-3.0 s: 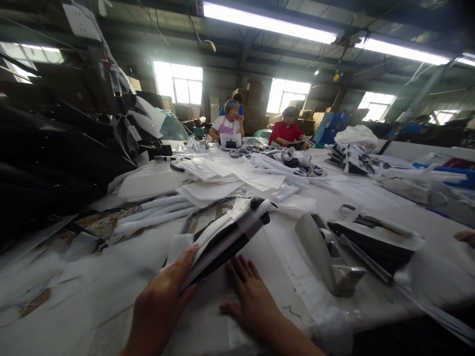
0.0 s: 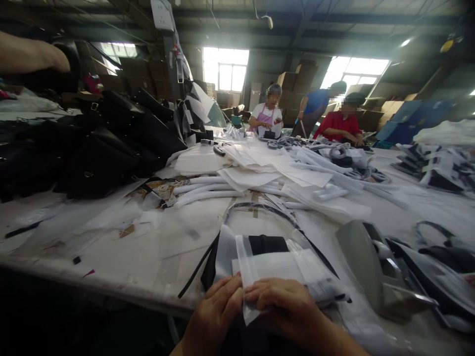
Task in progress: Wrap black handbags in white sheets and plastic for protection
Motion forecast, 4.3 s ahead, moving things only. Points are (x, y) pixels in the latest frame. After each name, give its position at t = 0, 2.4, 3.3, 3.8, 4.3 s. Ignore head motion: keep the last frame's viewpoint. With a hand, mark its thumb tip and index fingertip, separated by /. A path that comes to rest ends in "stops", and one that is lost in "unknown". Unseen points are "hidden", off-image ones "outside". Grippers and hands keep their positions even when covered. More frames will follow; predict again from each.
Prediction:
clear plastic strip: (246, 277) (242, 257) (244, 254) (247, 266) (247, 270)
right hand: (260, 309)/(256, 315) (240, 238)/(234, 240) (247, 234)/(237, 234) (250, 241)/(238, 242) (261, 346)/(244, 330)

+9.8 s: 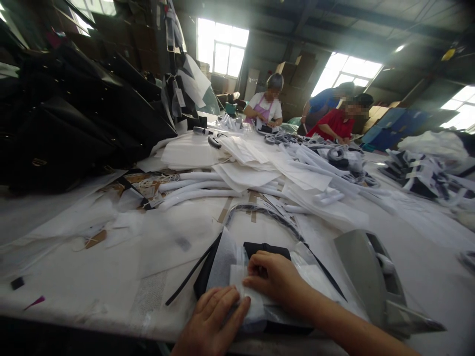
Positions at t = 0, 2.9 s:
right hand: (247, 282)/(252, 279) outside/(404, 353)

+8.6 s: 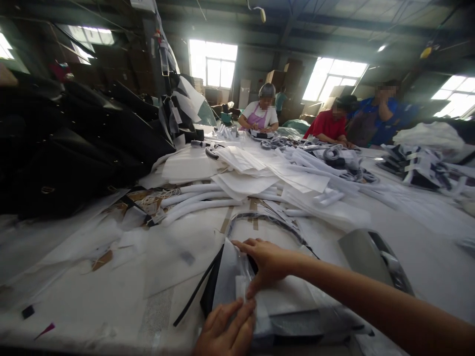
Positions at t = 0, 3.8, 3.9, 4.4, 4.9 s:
left hand: (247, 331)/(255, 320) (296, 216)/(297, 213) (324, 219)/(326, 219) (369, 222)/(368, 223) (382, 199)/(353, 219)
right hand: (250, 298)/(232, 242) (355, 260)/(321, 228) (367, 266)/(331, 228) (348, 264)/(343, 218) (343, 267)/(348, 221)

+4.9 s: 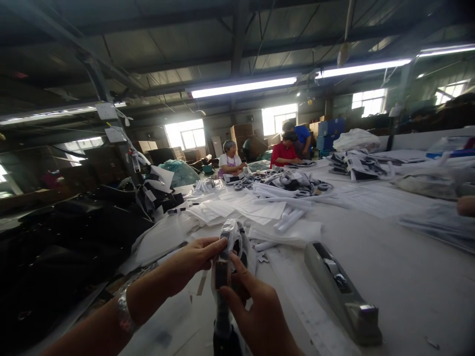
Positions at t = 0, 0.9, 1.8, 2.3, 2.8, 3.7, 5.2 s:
brown cardboard strip: hidden hidden (244, 259) (231, 254) (225, 252) (233, 254) (216, 256)
left hand: (230, 240)/(234, 253) (208, 242)/(218, 255) (218, 242)/(227, 247) (221, 245)/(232, 246) (223, 245)/(231, 248) (216, 248)/(219, 237) (213, 251)/(213, 252)
right hand: (229, 290)/(231, 256) (248, 256)/(249, 251) (256, 274)/(255, 287) (232, 259)/(227, 263) (223, 253)/(220, 255) (237, 244)/(227, 247) (220, 253)/(216, 255)

